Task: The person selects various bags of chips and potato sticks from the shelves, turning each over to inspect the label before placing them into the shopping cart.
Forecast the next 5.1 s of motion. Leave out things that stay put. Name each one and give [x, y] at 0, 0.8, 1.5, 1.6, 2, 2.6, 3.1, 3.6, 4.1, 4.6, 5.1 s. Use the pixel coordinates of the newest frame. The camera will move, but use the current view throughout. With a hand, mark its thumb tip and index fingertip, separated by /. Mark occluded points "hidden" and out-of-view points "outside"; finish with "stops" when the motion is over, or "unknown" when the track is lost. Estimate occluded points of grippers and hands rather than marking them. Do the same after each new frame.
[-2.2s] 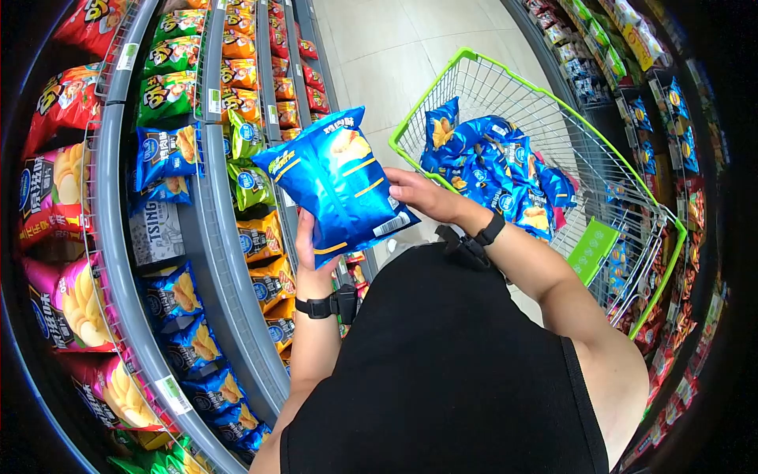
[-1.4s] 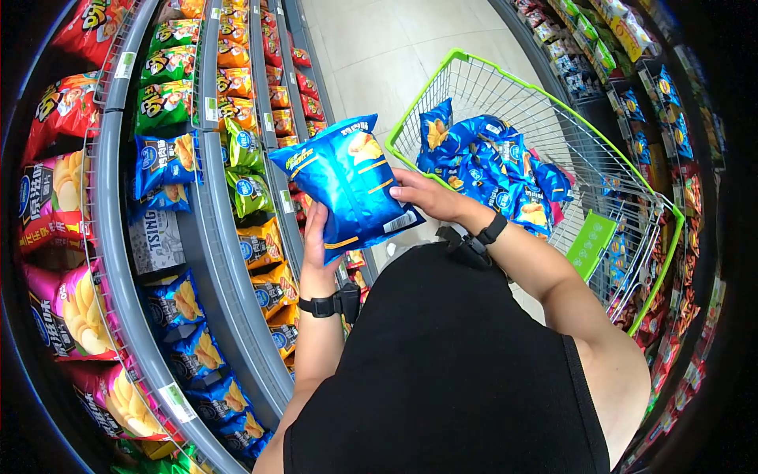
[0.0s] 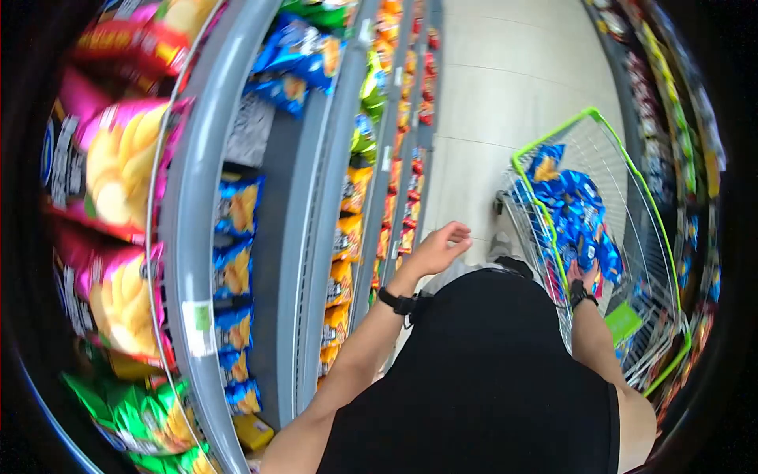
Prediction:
blue chip bag: [298, 53] [298, 53] [298, 53] [298, 53] [298, 53] [298, 53] [298, 53] [315, 50] [330, 40] [424, 47] [467, 52]
green-trimmed wire shopping cart: [596, 243] [597, 226] [609, 221] [612, 218] [610, 198] [592, 146] [579, 107] [546, 78] [551, 75] [538, 29] [538, 29]
left hand: [469, 241]/[468, 233] [464, 236]/[459, 224] [499, 185]/[491, 170] [504, 186]/[496, 170] [518, 186]/[510, 177] [474, 164]/[464, 156] [329, 71]/[289, 82] [320, 65]/[284, 78] [331, 84]/[292, 73] [433, 73]/[406, 64] [471, 64]/[447, 62]
right hand: [595, 257]/[583, 259] [525, 206]/[528, 193] [530, 208]/[530, 190] [532, 205]/[533, 187] [536, 181]/[535, 166] [528, 127]/[525, 120] [516, 96]/[519, 92] [510, 89]/[512, 85] [508, 83]/[509, 78] [484, 32]/[468, 31] [493, 64]/[476, 55]

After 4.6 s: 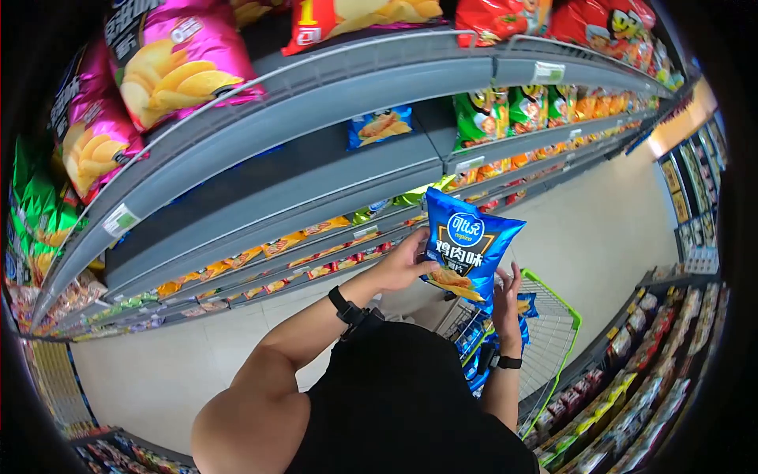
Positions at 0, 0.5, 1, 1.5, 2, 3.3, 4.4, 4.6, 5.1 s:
blue chip bag: [467, 245] [484, 280] [461, 276] [469, 273] [469, 271] [488, 277] [508, 360] [485, 377] [498, 372]
left hand: [440, 268]/[442, 235] [463, 301]/[461, 271] [463, 291]/[450, 236] [457, 288]/[442, 235] [467, 289]/[462, 246] [468, 310]/[471, 264] [450, 330]/[459, 307] [446, 336]/[457, 314] [445, 355]/[460, 334]
right hand: [510, 291]/[512, 264] [484, 305]/[492, 280] [479, 287]/[466, 282] [459, 298]/[484, 269] [475, 298]/[485, 275] [488, 315]/[491, 288] [516, 362]/[506, 353] [492, 374]/[480, 367] [498, 334]/[518, 343]

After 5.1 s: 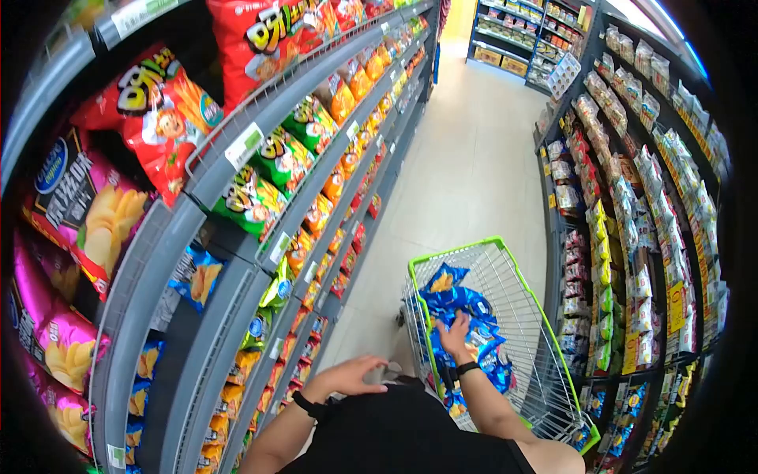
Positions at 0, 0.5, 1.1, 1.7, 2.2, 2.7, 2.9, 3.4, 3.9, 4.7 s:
blue chip bag: [476, 340] [499, 246] stops
green-trimmed wire shopping cart: [495, 338] [499, 339] [526, 341] [531, 311] [528, 284] [503, 253] [493, 238] [490, 221] [482, 216] [488, 227]
green potato stick bag: [251, 201] [251, 201] [251, 201] [251, 201] [251, 201] [251, 201] [251, 201] [250, 202] [239, 220] [372, 207]
left hand: [385, 390]/[386, 364] [407, 382]/[407, 360] [432, 364]/[431, 344] [424, 332]/[429, 314] [392, 295]/[399, 274] [374, 235]/[371, 227] [320, 203]/[316, 203] [264, 211]/[240, 219] [254, 225]/[217, 232] [380, 233]/[345, 212]
right hand: [437, 324]/[462, 312] [418, 338]/[440, 316] [432, 322]/[440, 300] [444, 291]/[448, 268] [450, 282]/[454, 258] [450, 274]/[460, 254] [453, 266]/[460, 247] [454, 248]/[457, 244] stops

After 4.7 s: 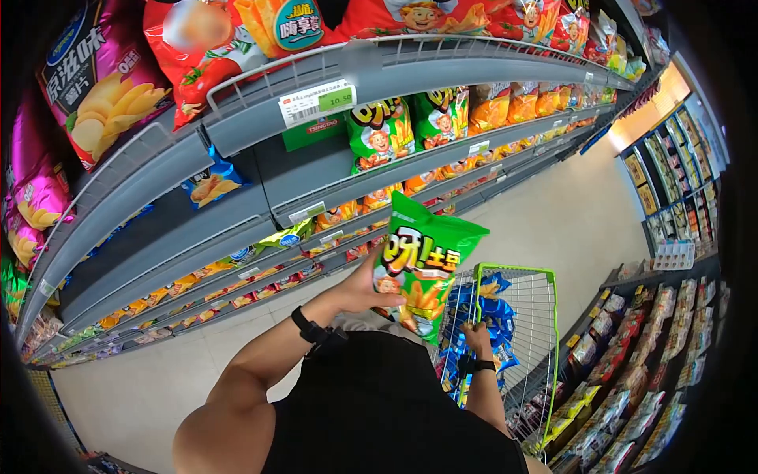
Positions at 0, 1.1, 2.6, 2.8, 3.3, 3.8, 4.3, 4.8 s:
green-trimmed wire shopping cart: [503, 350] [508, 374] stops
green potato stick bag: [423, 267] [446, 280] [439, 292] stops
left hand: [404, 303]/[395, 241] [420, 302]/[417, 254] [430, 311]/[428, 270] [430, 312]/[429, 269] [431, 309]/[430, 265] [429, 311]/[430, 263] [421, 316]/[426, 262] [424, 315]/[425, 262]
right hand: [461, 327]/[474, 327] [462, 295]/[440, 279] [448, 321]/[458, 298] [448, 322]/[460, 298] [448, 319]/[462, 293] [448, 323]/[465, 293] [443, 331]/[471, 296] [445, 329]/[468, 295]

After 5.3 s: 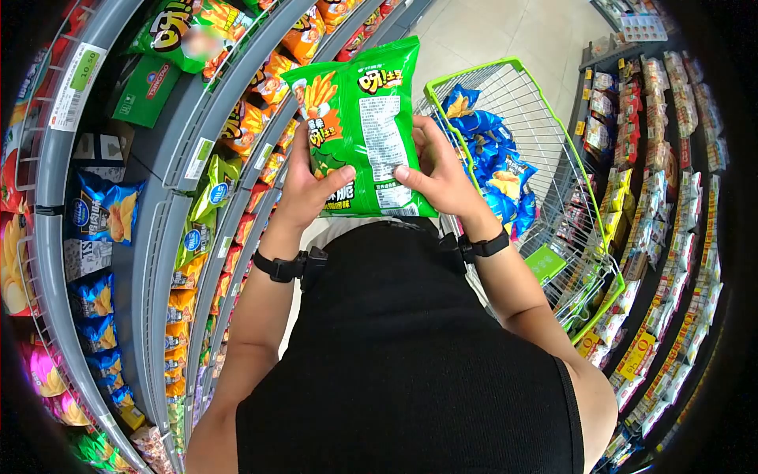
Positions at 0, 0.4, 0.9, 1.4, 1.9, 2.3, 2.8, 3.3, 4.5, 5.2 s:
green potato stick bag: [359, 132] [354, 138] [349, 138] [348, 136] [345, 130] [338, 116] [326, 108] [392, 93] [448, 102] [493, 157]
left hand: [354, 168]/[325, 116] [350, 165]/[322, 122] [348, 165]/[322, 123] [347, 163]/[320, 123] [346, 159]/[315, 116] [338, 150]/[303, 103] [343, 137]/[300, 96] [342, 127]/[327, 99] [383, 127]/[384, 113] [198, 58]/[163, 64]
right hand: [392, 173]/[395, 123] [396, 154]/[387, 129] [388, 160]/[383, 132] [384, 159]/[381, 131] [381, 154]/[378, 125] [384, 137]/[390, 107] [375, 142]/[385, 106] [449, 114]/[401, 103] [487, 130]/[450, 115] [496, 168]/[508, 179]

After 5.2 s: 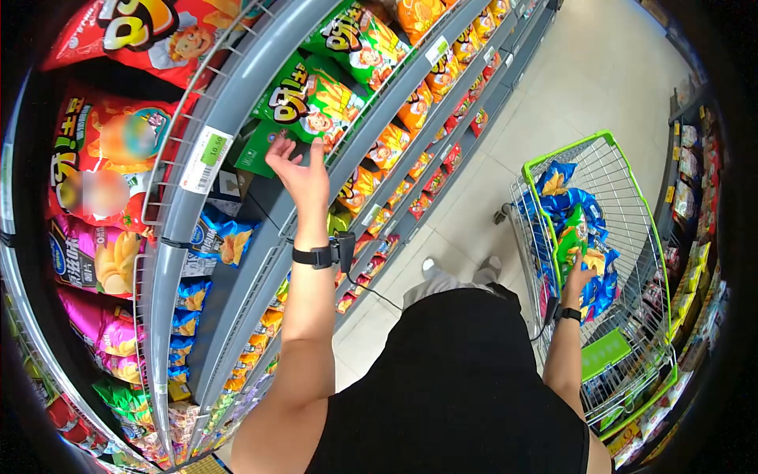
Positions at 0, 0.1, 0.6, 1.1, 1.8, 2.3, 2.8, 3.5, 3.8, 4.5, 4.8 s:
green potato stick bag: [310, 102] [310, 102] [312, 105] [293, 133] [403, 162] [466, 198] [472, 195] [456, 175] [495, 191] [487, 225] [481, 228]
left hand: [317, 140]/[285, 137] [311, 131]/[283, 134] [325, 124]/[285, 124] [295, 145]/[262, 146] [402, 207]/[374, 158] [451, 246]/[430, 181] [452, 260]/[429, 188] [447, 230]/[417, 182] [472, 257]/[460, 200] [465, 255]/[458, 200] [459, 260]/[455, 202]
right hand: [579, 252]/[591, 262] [572, 248]/[596, 256] [561, 253]/[587, 248] [558, 250]/[581, 244] [535, 223]/[547, 210] [491, 248]/[486, 197] [482, 232]/[484, 196] [470, 218]/[505, 174] [475, 210]/[511, 170] [510, 243]/[491, 214] [504, 245]/[489, 211]

